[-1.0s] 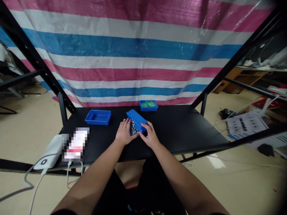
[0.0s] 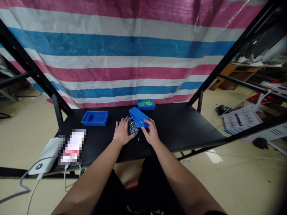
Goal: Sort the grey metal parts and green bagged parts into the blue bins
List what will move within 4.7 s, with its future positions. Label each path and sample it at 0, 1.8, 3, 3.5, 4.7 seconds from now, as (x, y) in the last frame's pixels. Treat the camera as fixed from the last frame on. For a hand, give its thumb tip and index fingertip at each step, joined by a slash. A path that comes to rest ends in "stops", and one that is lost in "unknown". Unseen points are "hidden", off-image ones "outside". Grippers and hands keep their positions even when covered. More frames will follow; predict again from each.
blue plastic bin: (139, 118) hidden (130, 106) stops
blue plastic bin: (95, 118) (95, 118) (95, 118) (98, 114) (112, 107)
blue plastic bin: (146, 105) (146, 105) (146, 105) (151, 106) (154, 106)
heap of green bagged parts: (145, 103) (145, 103) (145, 103) (151, 104) (153, 105)
left hand: (136, 133)/(129, 119) (136, 134)/(131, 122) (131, 128)/(128, 120) (109, 119)/(104, 113) (127, 117)/(126, 113)

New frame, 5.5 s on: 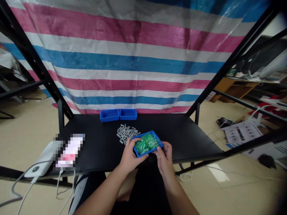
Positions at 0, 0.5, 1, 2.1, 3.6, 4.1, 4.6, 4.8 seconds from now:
blue plastic bin: (147, 144) (159, 144) (137, 129) (152, 117) (144, 113) stops
heap of green bagged parts: (146, 143) (158, 142) (127, 135) (131, 137) stops
left hand: (146, 155)/(140, 140) (150, 160)/(139, 136) (136, 150)/(121, 130) (132, 146)/(127, 133) (121, 115)/(119, 113) (117, 128)/(117, 125) (114, 131)/(115, 125) (116, 125)/(116, 120)
right hand: (159, 147)/(162, 143) (162, 148)/(158, 139) (135, 139)/(142, 124) (157, 117)/(160, 115) (148, 117)/(151, 113) (150, 121)/(150, 118) (147, 124)/(145, 122) (146, 119)/(147, 118)

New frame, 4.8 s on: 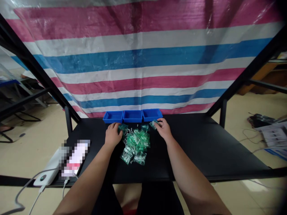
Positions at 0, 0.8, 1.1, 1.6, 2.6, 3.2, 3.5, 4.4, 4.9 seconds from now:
small green bag of parts: (154, 124) (152, 125) (153, 125) (154, 124) (151, 116) hidden hidden hidden hidden
small green bag of parts: (145, 128) (145, 128) (145, 128) (145, 128) (148, 125) (147, 115) (148, 115) (150, 111) (148, 113)
left hand: (120, 130)/(120, 124) (126, 119)/(126, 118) (126, 118)/(126, 118) (126, 119)/(127, 117) (122, 129)/(122, 126) (118, 127)/(119, 126) (117, 127)/(117, 125) (122, 127)/(121, 125) (119, 132)/(119, 130)
right hand: (154, 123)/(156, 121) (153, 122)/(153, 118) (153, 122)/(154, 119) (153, 120)/(155, 119) (151, 124)/(150, 121) (149, 120)/(149, 117) (148, 120)/(147, 117) (149, 119)/(152, 114) (151, 121)/(151, 118)

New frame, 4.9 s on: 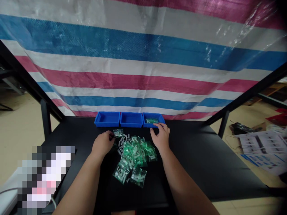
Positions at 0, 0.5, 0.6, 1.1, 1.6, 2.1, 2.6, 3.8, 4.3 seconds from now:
small green bag of parts: (115, 142) (117, 132) (126, 135) (136, 144) (152, 120) (152, 120) (152, 120) hidden hidden
small green bag of parts: (118, 133) (118, 133) (118, 133) (118, 133) (120, 132) (119, 134) (138, 138) (151, 120) (151, 120)
small green bag of parts: hidden hidden hidden hidden hidden hidden hidden (150, 144) (154, 137)
left hand: (113, 138)/(113, 135) (113, 127)/(113, 124) (121, 128)/(120, 127) (136, 140)/(133, 138) (119, 134)/(117, 130) (119, 134)/(119, 132) (134, 138)/(135, 135) (126, 136)/(127, 136) (126, 136)/(127, 136)
right hand: (152, 128)/(153, 124) (142, 137)/(140, 128) (142, 136)/(139, 126) (138, 140)/(137, 137) (154, 126)/(157, 127) (148, 130)/(150, 131) (141, 137)/(140, 135) (152, 145)/(147, 139) (154, 134)/(154, 133)

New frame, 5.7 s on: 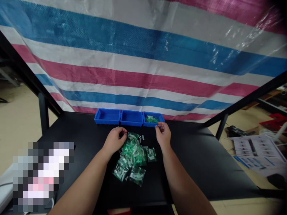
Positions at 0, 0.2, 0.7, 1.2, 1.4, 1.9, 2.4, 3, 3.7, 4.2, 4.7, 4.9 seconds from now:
small green bag of parts: (134, 137) (134, 137) (134, 138) (151, 121) (153, 120) (153, 120) hidden hidden hidden hidden hidden hidden
small green bag of parts: hidden hidden hidden hidden hidden (136, 144) (144, 133) (154, 120) stops
left hand: (126, 134)/(127, 133) (126, 134)/(127, 133) (124, 134)/(127, 133) (124, 134)/(127, 133) (124, 133)/(126, 132) (124, 133)/(125, 133) (126, 134)/(127, 133) (131, 138)/(132, 134) (130, 139)/(131, 136) (130, 145)/(130, 140) (131, 140)/(131, 137) (131, 136)/(130, 134)
right hand: (155, 125)/(157, 122) (150, 126)/(152, 120) (141, 137)/(134, 131) (155, 124)/(154, 122) (162, 122)/(163, 121) (135, 149)/(133, 138) (150, 128)/(150, 129) (145, 134)/(148, 136) (159, 125)/(165, 124) (156, 127)/(158, 123) stops

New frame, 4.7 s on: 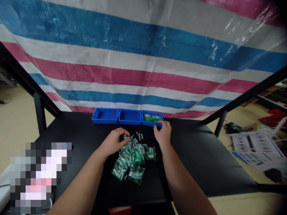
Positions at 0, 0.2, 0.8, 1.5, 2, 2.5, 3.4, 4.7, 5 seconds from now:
small green bag of parts: (127, 141) (127, 139) (133, 135) (158, 117) (156, 118) (153, 118) hidden hidden hidden
small green bag of parts: (151, 153) (151, 153) (151, 153) (151, 153) (151, 153) (150, 153) (154, 122) (150, 119) (150, 119)
left hand: (129, 139)/(130, 136) (129, 135)/(128, 133) (132, 134)/(129, 129) (133, 137)/(132, 134) (133, 137)/(132, 134) (127, 133)/(128, 133) (127, 134)/(128, 135) stops
right hand: (156, 125)/(157, 122) (156, 125)/(156, 123) (139, 137)/(138, 132) (161, 121)/(162, 121) (154, 123)/(156, 118) (146, 143)/(144, 138) (157, 124)/(159, 123) (151, 122)/(148, 120) (155, 122)/(153, 121)

